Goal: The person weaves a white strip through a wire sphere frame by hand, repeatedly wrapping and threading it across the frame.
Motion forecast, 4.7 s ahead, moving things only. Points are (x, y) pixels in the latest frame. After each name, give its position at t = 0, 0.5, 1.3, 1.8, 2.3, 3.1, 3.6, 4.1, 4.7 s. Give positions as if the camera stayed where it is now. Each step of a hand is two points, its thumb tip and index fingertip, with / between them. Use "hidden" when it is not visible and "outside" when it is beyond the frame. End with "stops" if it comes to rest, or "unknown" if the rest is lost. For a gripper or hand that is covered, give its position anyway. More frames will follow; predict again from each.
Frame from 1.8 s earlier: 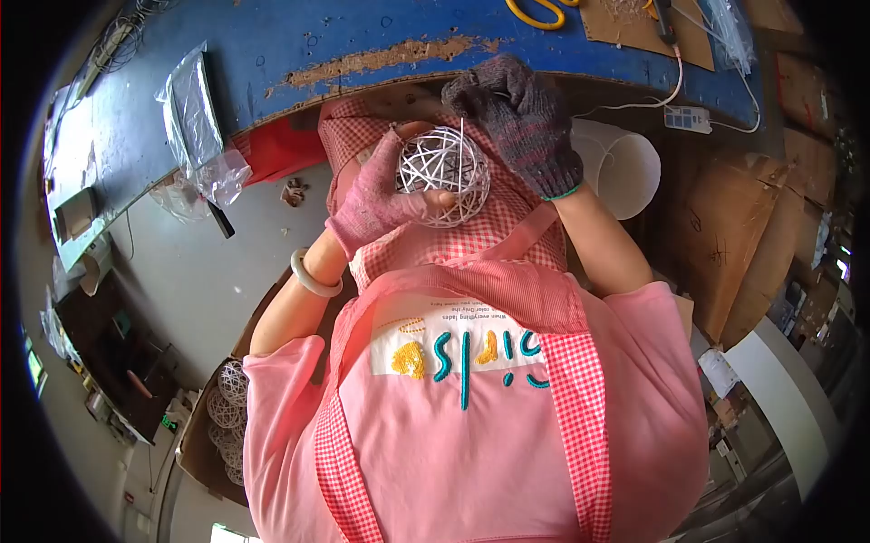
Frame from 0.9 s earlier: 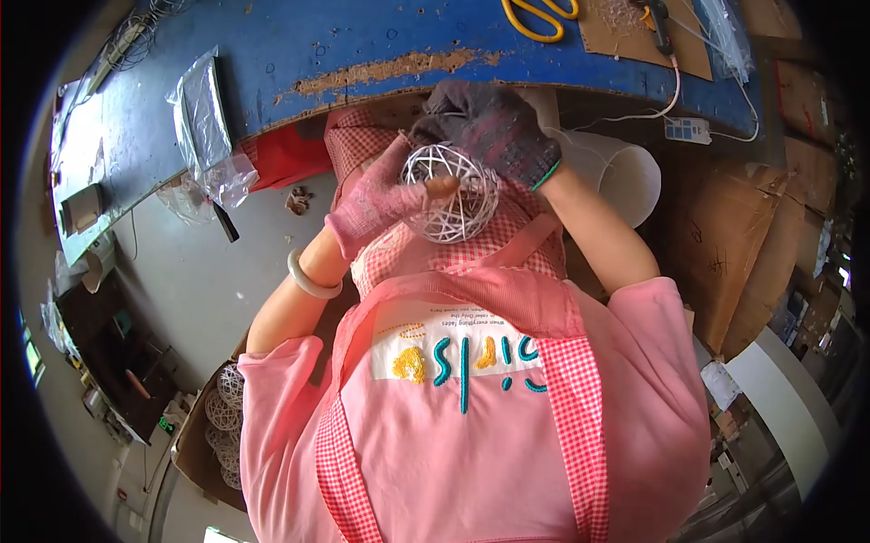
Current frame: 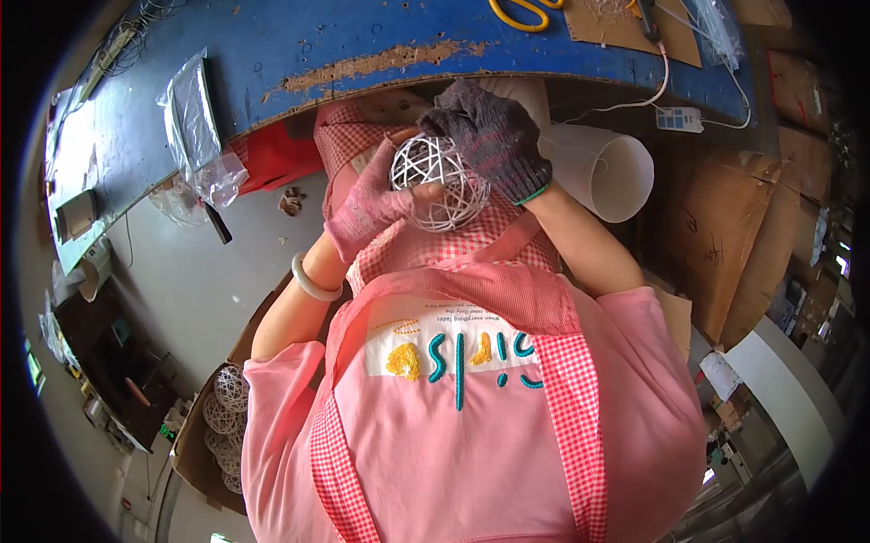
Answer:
left hand: (448, 190)/(434, 136) (440, 180)/(430, 135) (411, 185)/(391, 120) (447, 221)/(414, 123) (449, 218)/(431, 135) (454, 204)/(436, 126) (425, 180)/(425, 124) (437, 163)/(444, 131) (444, 159)/(447, 133)
right hand: (441, 126)/(448, 106) (430, 125)/(445, 116) (419, 126)/(437, 118) (437, 112)/(445, 105) (434, 118)/(439, 101) (447, 109)/(454, 96) (434, 117)/(442, 109) (451, 80)/(453, 82) (446, 79)/(454, 73)

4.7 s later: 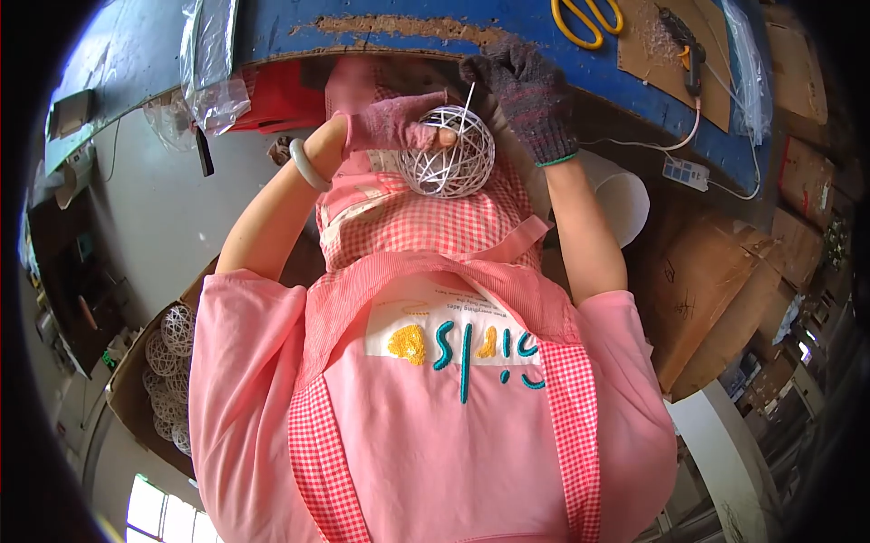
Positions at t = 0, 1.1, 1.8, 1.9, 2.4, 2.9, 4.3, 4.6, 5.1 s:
white woven wire sphere: (447, 152) (446, 150) (449, 153) (448, 153) (446, 154) (448, 155) (457, 164) (465, 163) (455, 158)
thin white weaving strip: (469, 96) (471, 92) (482, 96) (481, 96) (468, 108) (467, 104) (473, 106) (479, 102) (549, 89)
left hand: (460, 141)/(467, 117) (441, 143)/(460, 104) (436, 156)/(452, 111) (437, 154)/(446, 108) (442, 155)/(458, 113) (440, 176)/(466, 113) (449, 219)/(466, 120) (465, 198)/(483, 117) (458, 118)/(481, 120)
right hand: (488, 63)/(497, 59) (501, 106)/(495, 101) (506, 84)/(494, 91) (501, 86)/(490, 94) (491, 94)/(488, 96) (488, 111)/(478, 90) (490, 93)/(490, 76) (489, 84)/(495, 68) (492, 154)/(491, 137)

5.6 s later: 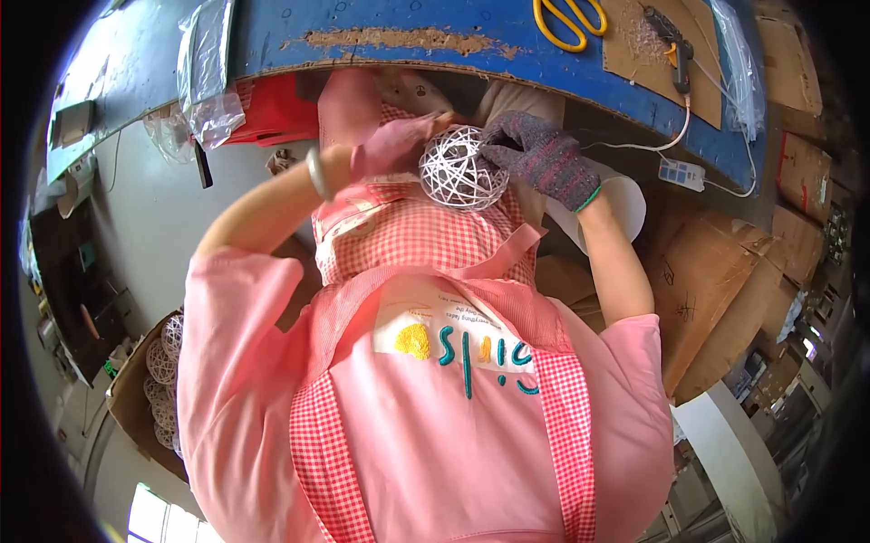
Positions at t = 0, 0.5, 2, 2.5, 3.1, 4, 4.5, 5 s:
white woven wire sphere: (464, 167) (477, 169) (386, 125) (385, 122) (384, 118) (383, 121) (404, 162) (427, 188)
thin white weaving strip: hidden hidden (416, 139) (422, 111) (423, 134) hidden hidden hidden
left hand: (448, 152)/(462, 123) (474, 140)/(481, 129) (352, 90)/(357, 85) (352, 85)/(358, 82) (359, 102)/(370, 91) (355, 123)/(369, 104) (389, 90)/(421, 103) (439, 141)/(455, 130)
right hand: (491, 156)/(494, 144) (500, 146)/(503, 141) (455, 159)/(441, 157) (466, 126)/(458, 113) (445, 150)/(439, 142) (445, 148)/(434, 151) (464, 183)/(456, 165) (461, 204)/(445, 190)

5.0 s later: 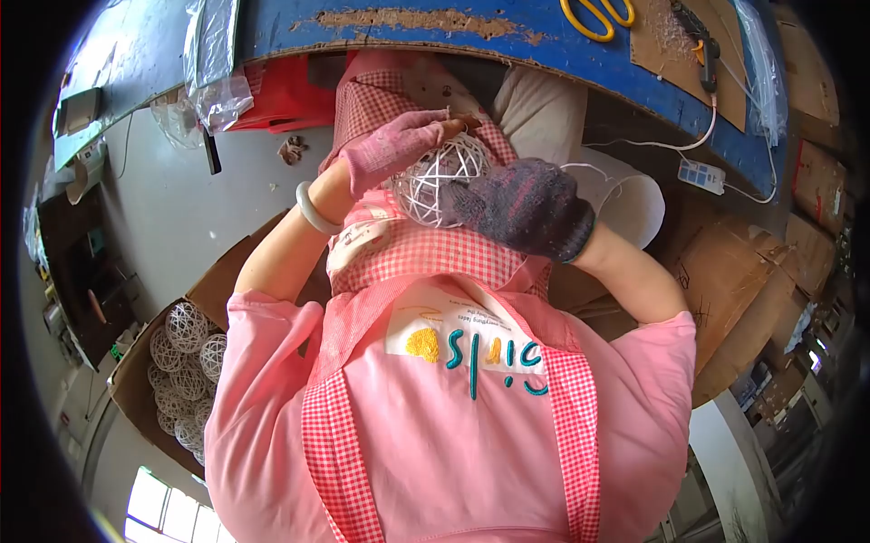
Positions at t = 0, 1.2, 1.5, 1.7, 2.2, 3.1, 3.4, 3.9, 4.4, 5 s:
white woven wire sphere: (443, 178) (452, 192) (447, 165) (448, 165) (400, 155) (398, 142) (399, 163) (403, 173) (403, 135) (398, 130)
thin white weaving strip: hidden hidden hidden hidden (447, 131) (454, 113) (467, 119) (461, 169) (439, 181) (451, 161)
left hand: (458, 128)/(475, 118) (479, 143)/(479, 140) (463, 119)/(465, 122) (439, 119)/(451, 121) (368, 96)/(390, 93) (374, 87)/(392, 82) (376, 111)/(389, 110) (384, 133)/(384, 131) (379, 84)/(388, 85) (368, 85)/(374, 87)
right hand: (481, 196)/(464, 180) (494, 136)/(491, 130) (499, 124)/(497, 116) (481, 129)/(466, 117) (481, 141)/(467, 132) (519, 141)/(499, 122) (539, 133)/(536, 126) (527, 196)/(523, 185) (474, 225)/(471, 214) (490, 190)/(481, 191)

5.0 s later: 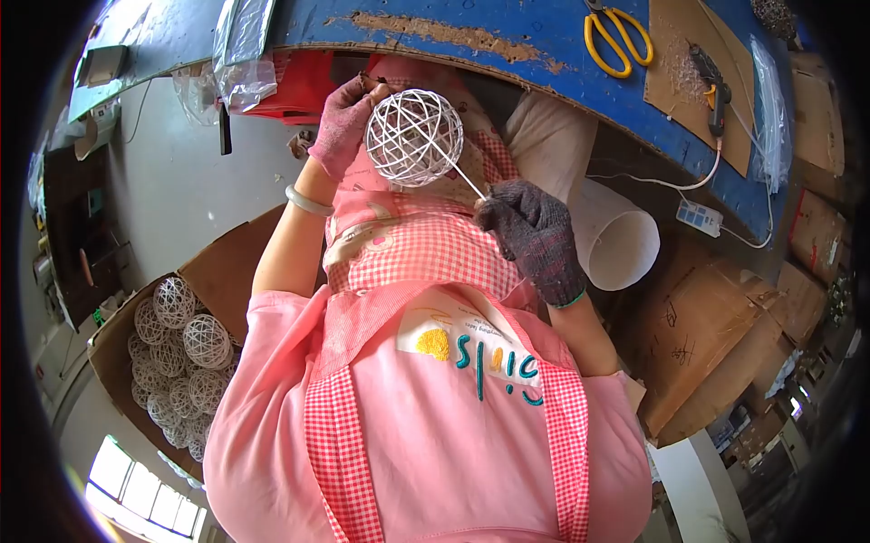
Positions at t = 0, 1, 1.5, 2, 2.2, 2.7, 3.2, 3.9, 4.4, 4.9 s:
white woven wire sphere: (413, 137) (402, 127) (412, 124) (420, 120) (425, 122) (458, 134) (450, 119) stops
thin white weaving strip: (462, 174) (451, 172) (449, 177) (447, 175) (457, 165) (479, 138) (495, 148) (497, 153) (505, 155) hidden
left hand: (391, 89)/(396, 92) (376, 90)/(382, 92) (387, 95)/(390, 91) (396, 96)/(398, 90) (400, 93)/(400, 87) (449, 92)/(442, 82) (422, 78)/(429, 63) (427, 84)/(441, 88) (432, 143)/(449, 117) (444, 138)/(456, 108)
right hand: (496, 206)/(487, 205) (501, 215)/(492, 208) (496, 228)/(489, 219) (490, 240)/(487, 227) (502, 220)/(496, 215) (518, 165)/(507, 156) (538, 179)/(528, 179) (534, 175)/(521, 181) (529, 175)/(519, 168) (532, 155)/(521, 148)

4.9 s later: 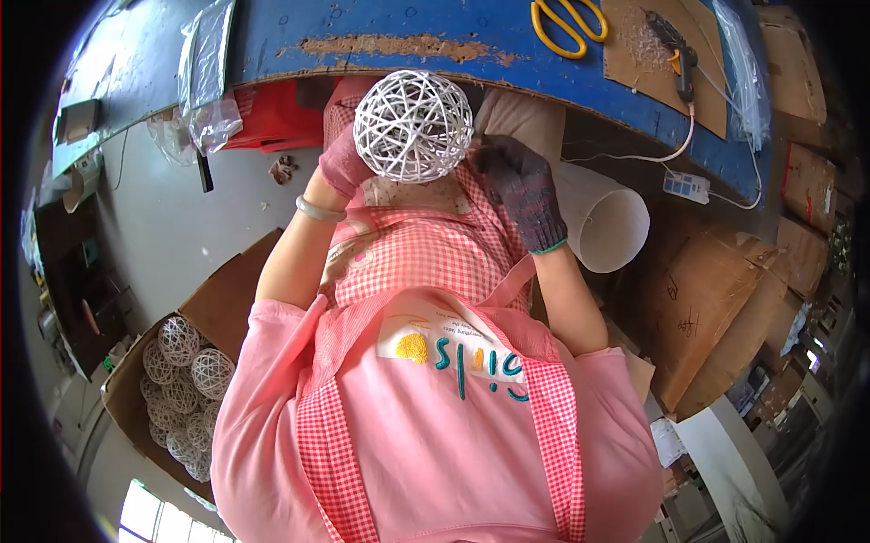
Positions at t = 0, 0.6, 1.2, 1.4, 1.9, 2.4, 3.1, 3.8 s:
white woven wire sphere: (413, 126) (419, 166) (430, 194) (438, 199) (449, 205) (437, 204) (427, 162) (387, 137)
thin white weaving strip: hidden hidden hidden hidden hidden hidden (448, 130) (421, 186)
left hand: (409, 149)/(417, 117) (409, 94)/(427, 114) (441, 154)/(449, 138) (453, 162)/(457, 148) (454, 169)/(470, 133) (475, 166)/(462, 151) (408, 109)/(417, 110) (351, 91)/(368, 81)
right hand: (495, 153)/(483, 147) (472, 200)/(477, 182) (482, 216)/(467, 203) (493, 177)/(476, 164) (486, 145)/(484, 136) (475, 154)/(480, 149) (480, 171)/(463, 153) (458, 218)/(447, 217)

